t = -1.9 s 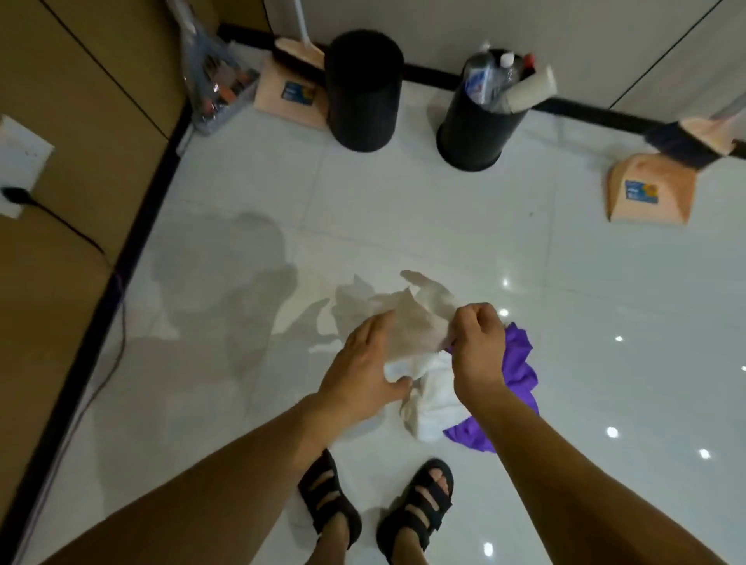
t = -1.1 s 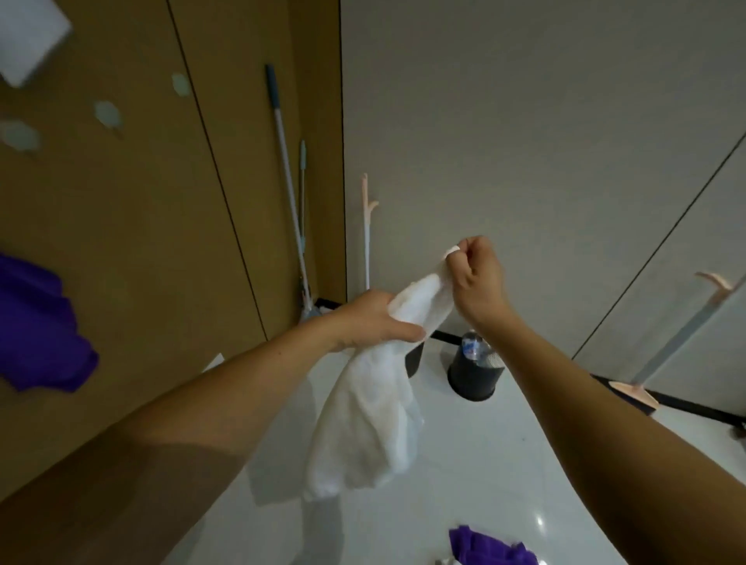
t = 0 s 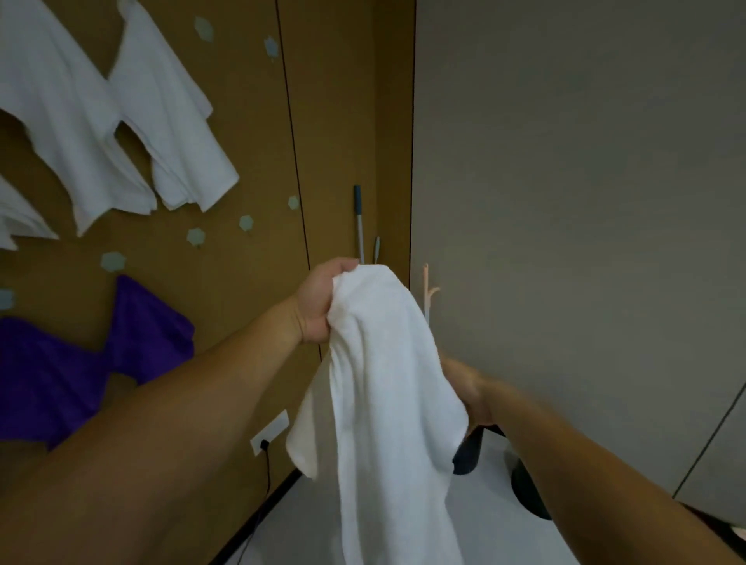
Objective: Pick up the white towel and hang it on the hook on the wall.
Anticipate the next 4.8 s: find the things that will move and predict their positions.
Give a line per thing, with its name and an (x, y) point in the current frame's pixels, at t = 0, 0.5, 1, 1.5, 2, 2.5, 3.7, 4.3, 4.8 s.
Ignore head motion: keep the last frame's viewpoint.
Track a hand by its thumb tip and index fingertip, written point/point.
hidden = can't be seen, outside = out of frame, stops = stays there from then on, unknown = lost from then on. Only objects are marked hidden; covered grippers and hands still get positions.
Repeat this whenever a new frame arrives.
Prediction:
white towel: (385, 408) (380, 370) (368, 405) (377, 379) (387, 388) (379, 346) (335, 230) (275, 171) (233, 135)
left hand: (361, 269)/(385, 286) (293, 284)/(294, 302) (268, 311)/(275, 315) (266, 303)/(271, 313) (267, 316)/(279, 310) (297, 295)/(288, 298) (305, 168)/(302, 179) (243, 80)/(241, 86) (186, 16)/(179, 21)
right hand: (406, 353)/(397, 361) (455, 277)/(450, 287) (471, 284)/(472, 293) (473, 283)/(472, 297) (455, 315)/(457, 306) (450, 260)/(448, 268) (336, 173)/(336, 172) (274, 87)/(279, 97) (222, 25)/(223, 27)

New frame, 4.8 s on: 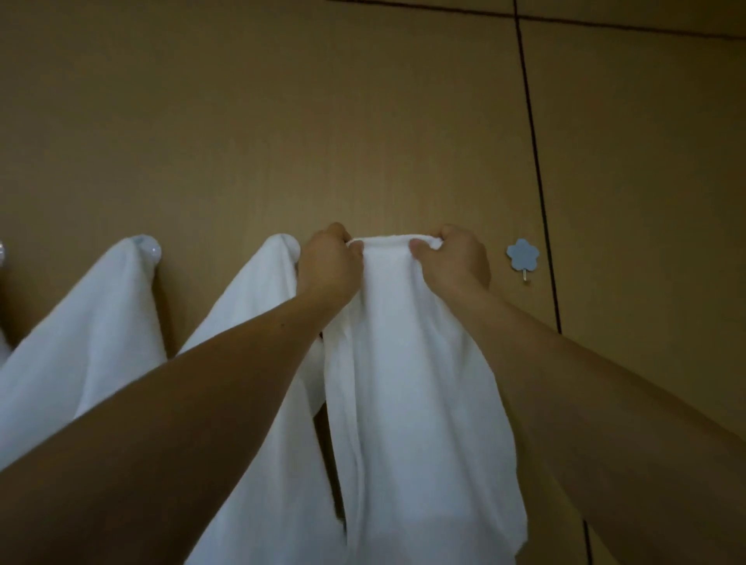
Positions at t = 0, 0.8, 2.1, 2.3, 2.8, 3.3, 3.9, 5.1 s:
white towel: (417, 414) (414, 438) (444, 478) (439, 495) (376, 541) hidden hidden hidden
left hand: (353, 236)/(348, 245) (375, 288)/(363, 253) (373, 329)/(371, 329) (376, 345)/(372, 365) (380, 417)/(374, 408) outside unknown
right hand: (417, 236)/(424, 239) (411, 285)/(411, 264) (386, 322)/(387, 331) (393, 354)/(392, 350) (399, 412)/(430, 398) outside unknown

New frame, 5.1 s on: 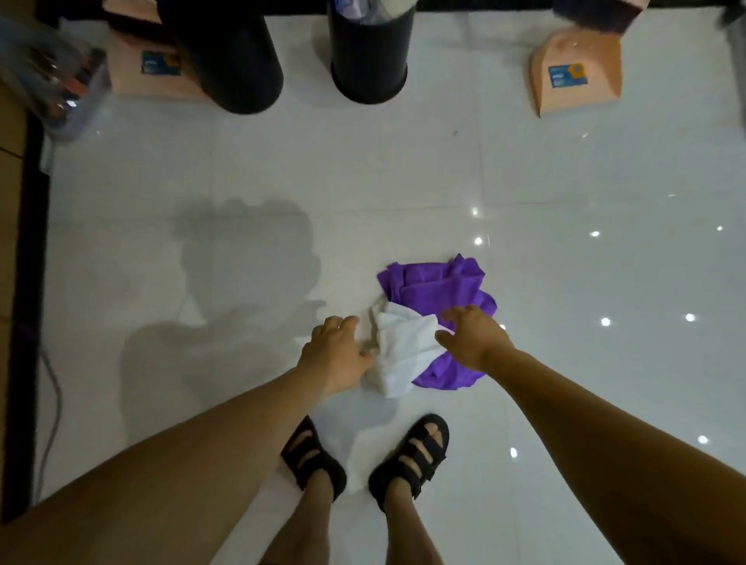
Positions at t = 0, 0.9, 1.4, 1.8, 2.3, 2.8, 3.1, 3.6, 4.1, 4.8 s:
white towel: (404, 346) (388, 301) hidden hidden hidden hidden hidden hidden hidden hidden
left hand: (369, 349)/(353, 316) (407, 320)/(401, 313) outside unknown
right hand: (436, 330)/(441, 313) (402, 284)/(402, 282) unknown

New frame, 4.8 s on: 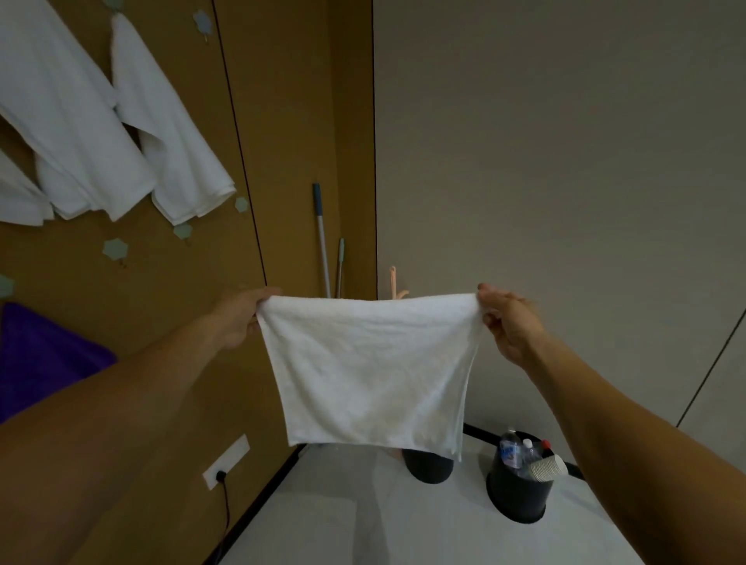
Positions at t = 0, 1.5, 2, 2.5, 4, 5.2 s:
white towel: (373, 370) (334, 245) (308, 196) (268, 153) (242, 123) (247, 132)
left hand: (274, 293)/(282, 293) (267, 194)/(279, 188) (279, 141)/(278, 154) (228, 81)/(224, 90) (211, 49)/(205, 43) (211, 76)/(208, 72)
right hand: (476, 297)/(476, 290) (361, 184)/(361, 188) (301, 143)/(309, 146) (258, 92)/(260, 104) (219, 56)/(213, 60) (240, 102)/(239, 113)

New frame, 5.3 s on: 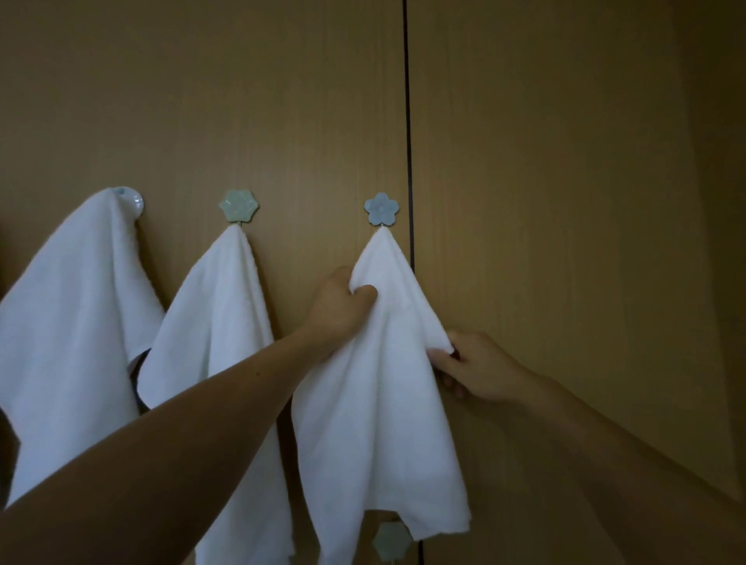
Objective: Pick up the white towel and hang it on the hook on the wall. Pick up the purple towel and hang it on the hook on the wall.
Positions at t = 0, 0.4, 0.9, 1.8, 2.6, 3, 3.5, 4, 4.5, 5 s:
white towel: (381, 398) (393, 402) (396, 409) (343, 418) stops
left hand: (367, 283)/(365, 276) (369, 263)/(362, 271) (366, 330)/(363, 341) outside unknown
right hand: (424, 349)/(431, 366) (386, 285)/(406, 262) (397, 334)/(418, 314) unknown

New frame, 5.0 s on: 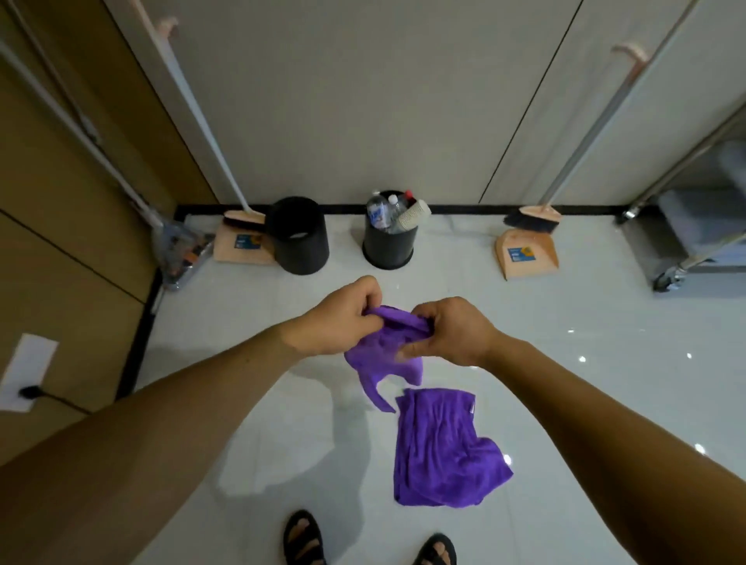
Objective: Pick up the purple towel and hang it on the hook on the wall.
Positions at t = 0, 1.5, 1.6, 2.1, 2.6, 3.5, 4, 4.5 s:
purple towel: (385, 350) hidden hidden (14, 203) (165, 220) (110, 32) (17, 397) hidden
right hand: (392, 352)/(411, 337) outside unknown

